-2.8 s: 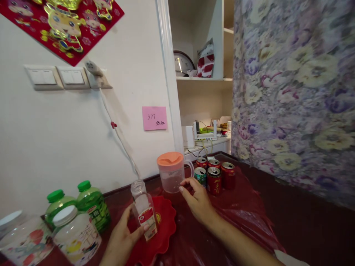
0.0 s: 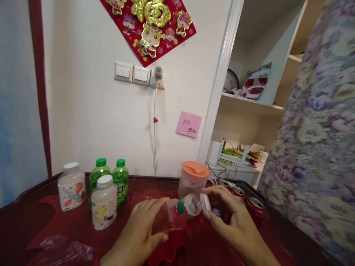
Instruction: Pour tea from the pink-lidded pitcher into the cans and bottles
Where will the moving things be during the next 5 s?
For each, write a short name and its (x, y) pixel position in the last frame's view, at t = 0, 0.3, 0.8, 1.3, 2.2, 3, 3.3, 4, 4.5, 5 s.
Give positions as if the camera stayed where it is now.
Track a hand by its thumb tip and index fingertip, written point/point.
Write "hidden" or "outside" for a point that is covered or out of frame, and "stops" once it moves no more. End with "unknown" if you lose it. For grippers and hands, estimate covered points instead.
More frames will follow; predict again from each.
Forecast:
white bottle cap: (206, 203) (201, 209) (202, 212) (201, 214) (199, 210) (199, 211) (197, 206) (197, 211) (183, 182) (181, 175)
left hand: (165, 234)/(169, 200) (167, 235)/(171, 202) (167, 232)/(172, 203) (166, 233)/(172, 204) (164, 232)/(171, 203) (164, 230)/(171, 204) (164, 229)/(170, 201) (160, 224)/(169, 201) (166, 219)/(164, 191) (174, 225)/(170, 191)
right hand: (204, 208)/(202, 195) (203, 216)/(196, 200) (205, 219)/(195, 204) (201, 220)/(197, 205) (201, 220)/(194, 201) (200, 220)/(193, 203) (202, 213)/(201, 213) (196, 218)/(193, 208) (176, 238)/(181, 197) (170, 232)/(175, 191)

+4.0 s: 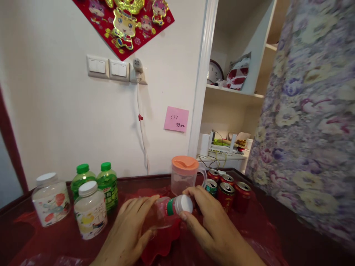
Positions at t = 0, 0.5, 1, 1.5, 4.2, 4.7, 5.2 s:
clear bottle with red and white label: (163, 211) (162, 206) (163, 210) (201, 190) hidden (246, 204) (246, 204)
white bottle cap: (185, 205) (170, 178) (167, 172) (213, 147) hidden (252, 181) (252, 181)
clear bottle with yellow fruit label: (91, 212) (91, 212) (91, 212) (91, 212) (89, 216) (130, 202) (145, 215)
white bottle cap: (88, 188) (88, 188) (88, 188) (88, 188) (95, 187) (150, 193) (171, 213)
left hand: (152, 223)/(159, 199) (157, 217)/(154, 190) (163, 222)/(159, 189) (156, 213)/(150, 181) (96, 213)/(94, 195) (137, 211)/(137, 185) (148, 225)/(161, 198)
right hand: (185, 212)/(182, 202) (165, 235)/(169, 194) (158, 231)/(164, 189) (201, 197)/(200, 173) unknown

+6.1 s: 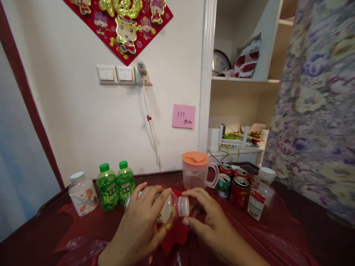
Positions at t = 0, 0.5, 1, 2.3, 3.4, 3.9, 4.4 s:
clear bottle with yellow fruit label: (160, 207) (161, 207) (156, 198) (164, 204) (164, 206) stops
pink-lidded pitcher: (195, 171) (195, 171) (195, 171) (195, 171) hidden (208, 181) (204, 193)
left hand: (160, 215)/(174, 193) (162, 215)/(174, 192) (157, 197)/(154, 177) (166, 206)/(159, 185) (163, 213)/(160, 188) (166, 211)/(151, 180) (161, 215)/(153, 183)

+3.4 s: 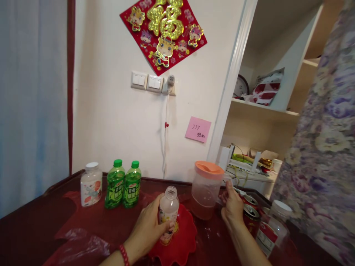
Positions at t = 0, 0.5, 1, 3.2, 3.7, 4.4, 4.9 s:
pink-lidded pitcher: hidden (221, 200) (214, 213) hidden hidden (209, 202) (210, 202)
left hand: (166, 223)/(166, 195) (170, 220)/(159, 184) (165, 224)/(160, 188) (168, 230)/(163, 191) (167, 232)/(164, 191) (168, 233)/(163, 192) (168, 235)/(163, 193)

